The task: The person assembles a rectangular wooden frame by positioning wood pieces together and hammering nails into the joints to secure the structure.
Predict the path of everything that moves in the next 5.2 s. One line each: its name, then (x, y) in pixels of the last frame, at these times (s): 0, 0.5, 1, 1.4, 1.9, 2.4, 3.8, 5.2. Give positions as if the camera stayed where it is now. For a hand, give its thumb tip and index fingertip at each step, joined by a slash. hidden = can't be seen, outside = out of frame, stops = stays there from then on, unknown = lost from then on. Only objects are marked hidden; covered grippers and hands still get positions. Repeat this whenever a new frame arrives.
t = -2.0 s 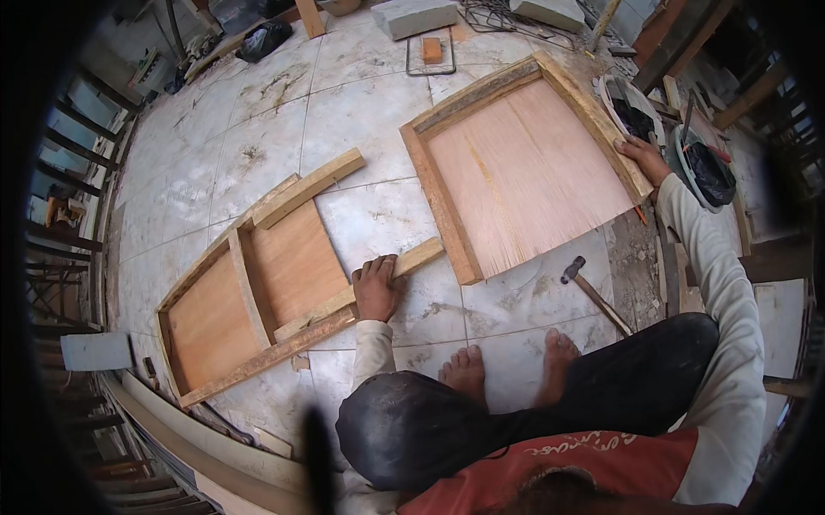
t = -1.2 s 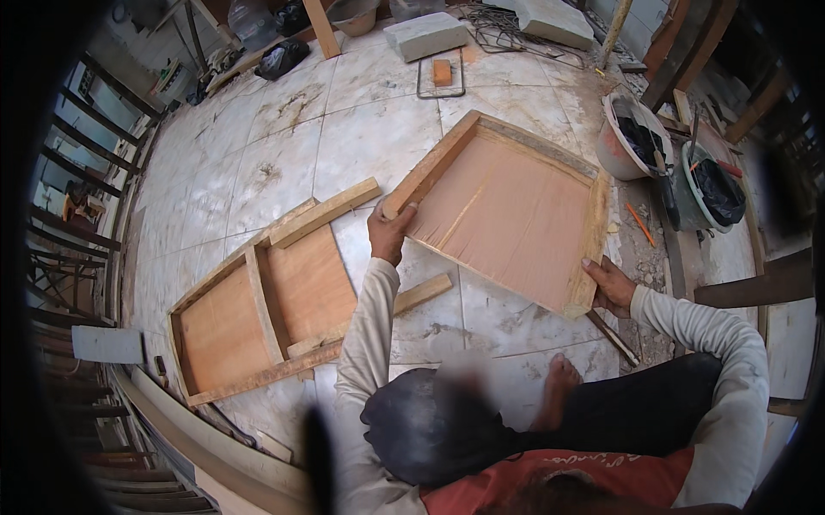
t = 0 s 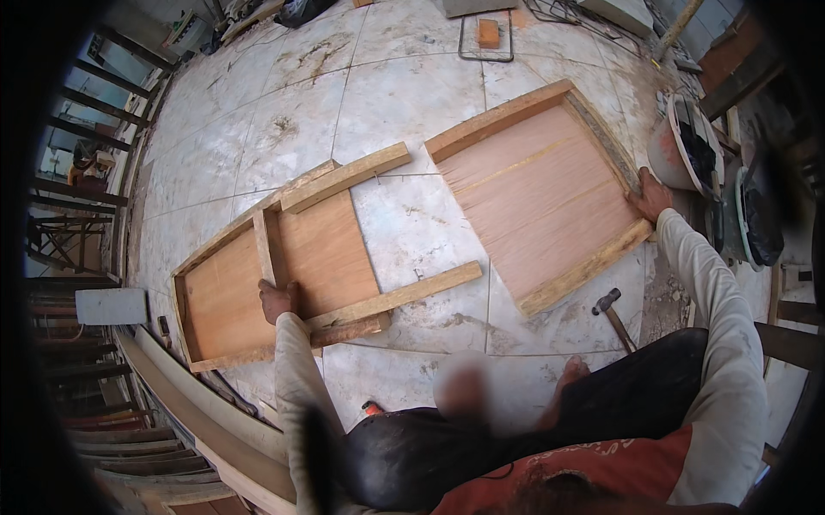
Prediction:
orange plywood frame with crossbar and protruding rails: (277, 273) (289, 272) (293, 278) (324, 272) (353, 270) (406, 270) (426, 230) (419, 233)
ball-peen hammer with wooden handle: (619, 327) (619, 327) (619, 327) (619, 327) (619, 327) (619, 327) (669, 280) (637, 293)
left hand: (293, 284)/(261, 282) (291, 283)/(279, 289) (296, 292)/(287, 300) (330, 287)/(316, 295) (362, 280)/(340, 287) (449, 317)/(428, 276) (473, 325)/(459, 284) (439, 163)/(427, 131)
right hand: (629, 193)/(642, 178) (627, 202)/(641, 182) (620, 204)/(632, 179) (619, 197)/(630, 179) (622, 190)/(632, 174) (601, 324)/(614, 313) (677, 234)/(667, 243) (556, 271)/(545, 246)

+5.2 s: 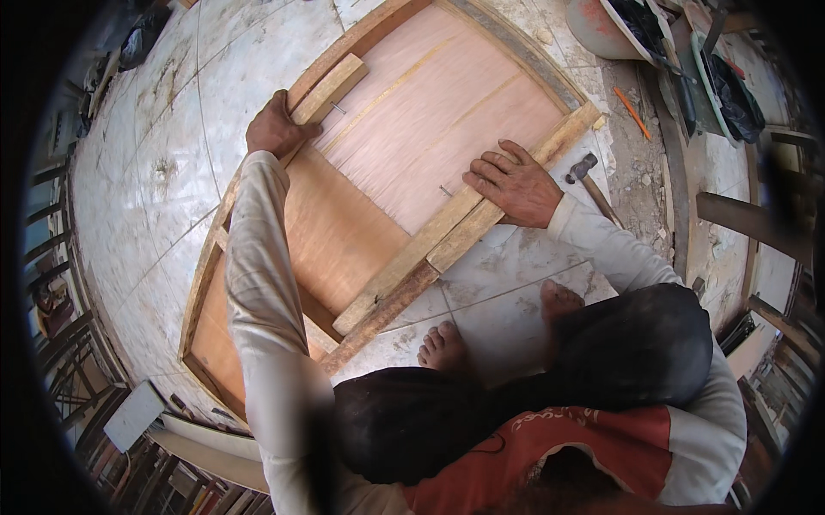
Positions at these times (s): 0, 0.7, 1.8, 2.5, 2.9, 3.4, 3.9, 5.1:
pink plywood panel with three-sided wooden frame: (432, 116) (403, 96) (566, 202) (453, 107) (444, 90) (435, 101) (444, 113) (455, 128)
orange plywood frame with crossbar and protruding rails: (297, 264) (286, 353) (329, 468) (351, 457) (355, 433) (341, 422) (335, 415) (331, 415)
left hand: (317, 131)/(291, 101) (238, 165)/(167, 120) (364, 271)/(298, 284) (308, 370)/(153, 310) (329, 351)/(174, 275) (316, 346)/(162, 276) (313, 337)/(175, 285) (285, 314)/(157, 257)
right hand: (494, 196)/(470, 174) (459, 163)/(442, 150) (670, 179)/(624, 133) (553, 2)/(512, 5) (543, 12)/(513, 9) (528, 12)/(500, 14) (583, 6)/outside (509, 78)/(522, 46)

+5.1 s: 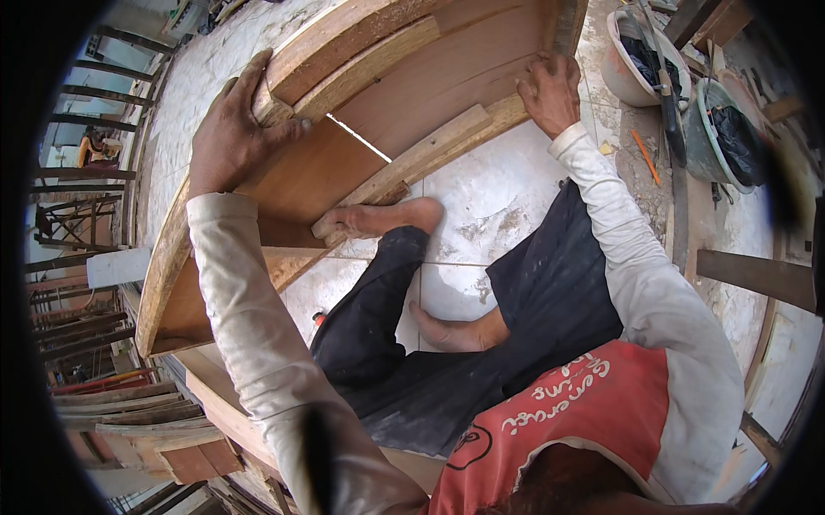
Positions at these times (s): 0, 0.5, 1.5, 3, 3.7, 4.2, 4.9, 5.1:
pink plywood panel with three-sided wooden frame: (445, 71) (444, 64) (450, 79) (426, 104) (427, 106) (448, 81) (436, 84) (439, 81)
orange plywood frame with crossbar and protruding rails: (273, 219) (265, 233) (284, 230) (278, 226) (274, 239) (277, 235) (281, 232) (284, 229)
ball-peen hammer with wooden handle: (603, 249) (603, 249) (603, 249) (603, 249) (603, 249) (603, 249) (582, 184) (611, 140)
left hand: (298, 122)/(266, 53) (307, 131)/(268, 54) (303, 129)/(262, 56) (301, 114)/(276, 49) (316, 96)/(269, 57) (311, 95)/(267, 56) stops
right hand: (521, 80)/(533, 57) (445, 155)/(429, 140) (476, 114)/(481, 107) (367, 59)/(353, 6) (435, 71)/(421, 9) (597, 256)/(604, 232) (595, 166)/(588, 166) (612, 140)/(609, 141)

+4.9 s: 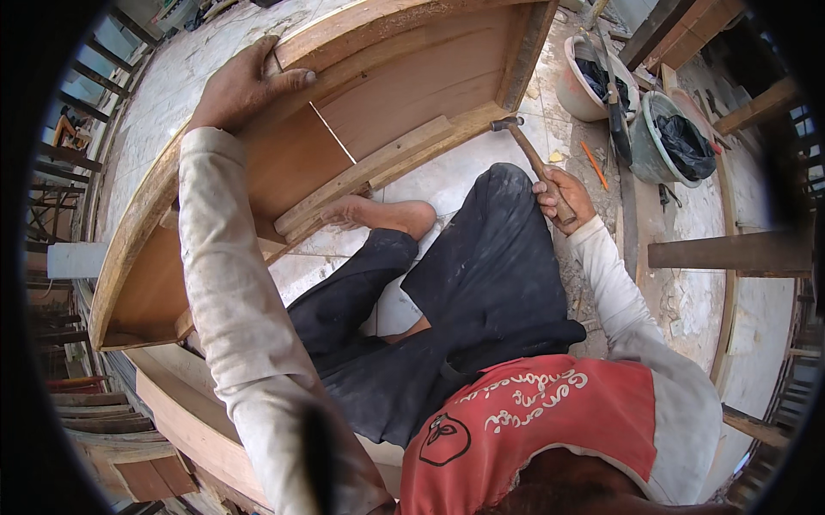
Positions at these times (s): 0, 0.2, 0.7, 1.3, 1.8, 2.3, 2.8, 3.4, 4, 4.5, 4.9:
orange plywood frame with crossbar and protruding rails: (255, 206) (259, 203) (256, 194) (253, 202) (252, 202) (249, 203) (247, 205) (258, 205) (246, 208) (250, 217) (238, 200)
ball-peen hammer with wooden handle: (535, 165) (562, 142) (554, 121) (553, 118) (544, 119) (541, 120) (535, 127) (545, 183) hidden hidden hidden
left hand: (310, 76)/(271, 39) (306, 79)/(269, 43) (299, 81)/(263, 47) (291, 82)/(253, 49) (294, 76)/(261, 44) (292, 80)/(260, 49) (287, 80)/(256, 48) (303, 75)/(266, 43) (291, 78)/(253, 50) (284, 84)/(255, 44) (296, 95)/(257, 57)
right hand: (546, 167)/(540, 169) (562, 149)/(560, 150) (562, 151)/(559, 130) (559, 151)/(555, 130) (551, 151)/(548, 129) (550, 149)/(544, 130) (545, 156)/(541, 134) (557, 220)/(561, 193) (544, 247)/(547, 232) (404, 206)/(404, 204) (405, 196)/(407, 205)

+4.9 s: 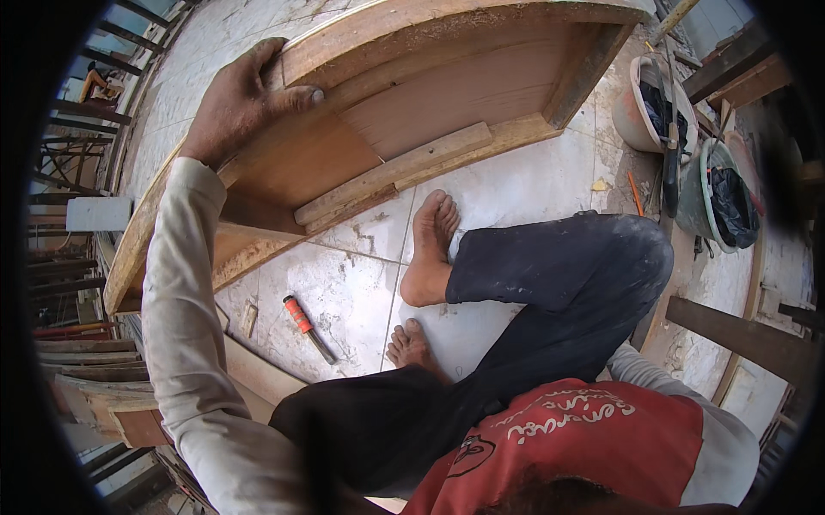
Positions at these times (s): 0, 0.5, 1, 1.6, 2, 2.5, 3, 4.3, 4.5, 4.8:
pink plywood panel with three-sided wooden frame: (458, 90) (474, 95) (452, 86) (445, 93) (436, 72) (449, 99) (459, 108) (464, 116) (454, 112) (458, 112)
orange plywood frame with crossbar and protruding rails: (255, 206) (261, 193) (178, 191) (262, 182) (264, 170) (289, 161) (282, 148) (287, 165) stops
left hand: (318, 104)/(280, 49) (313, 126)/(276, 62) (323, 131)/(275, 58) (312, 49)/(288, 23) (311, 20)/(309, 15) (348, 33)/(350, 44) (375, 100)/(363, 87) (392, 199)/(375, 164) (405, 198)/(374, 170) (405, 198)/(376, 169)
right hand: (436, 204)/(438, 210) (467, 276)/(493, 248) (533, 296)/(552, 271) (577, 263)/(585, 238) (465, 172)/(449, 128) (471, 194)/(458, 151) (471, 188)/(460, 148) (556, 125)/(577, 127) stops

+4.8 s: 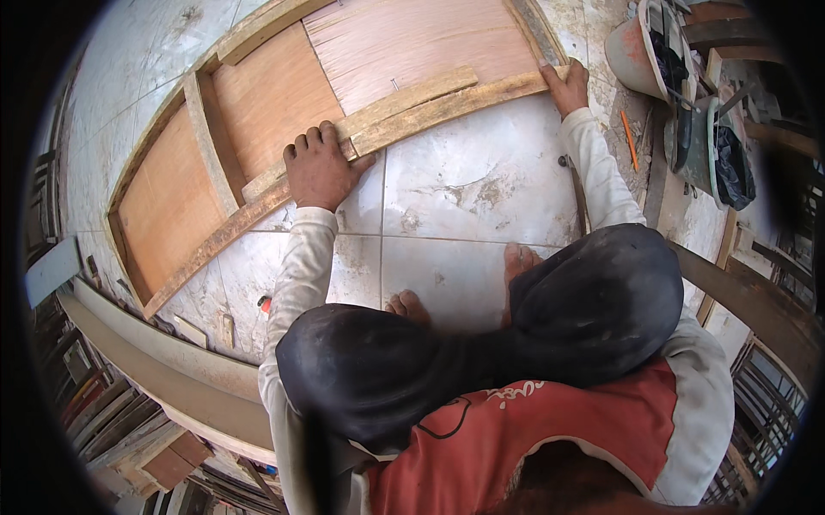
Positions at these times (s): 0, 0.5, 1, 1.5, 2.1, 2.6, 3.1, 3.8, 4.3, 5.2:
ball-peen hammer with wooden handle: (577, 193) (577, 193) (599, 178) (614, 138) (597, 148) (608, 124) (611, 134) (618, 65) (431, 2) (460, 49)
left hand: (369, 157)/(326, 129) (365, 164)/(324, 131) (375, 154)/(337, 120) (372, 154)/(338, 119) (350, 177)/(320, 118) (368, 173)/(331, 144) (368, 168)/(336, 141) (354, 168)/(345, 143) (356, 171)/(347, 147) (358, 169)/(342, 138)
right hand: (538, 62)/(564, 57) (563, 205)/(580, 189) (607, 149)/(593, 151) (610, 104)/(605, 116) (592, 124)/(591, 133) (598, 108)/(600, 123) (592, 109)/(596, 116) (593, 40)/(594, 48) outside/(395, 7) (439, 28)/(436, 27)

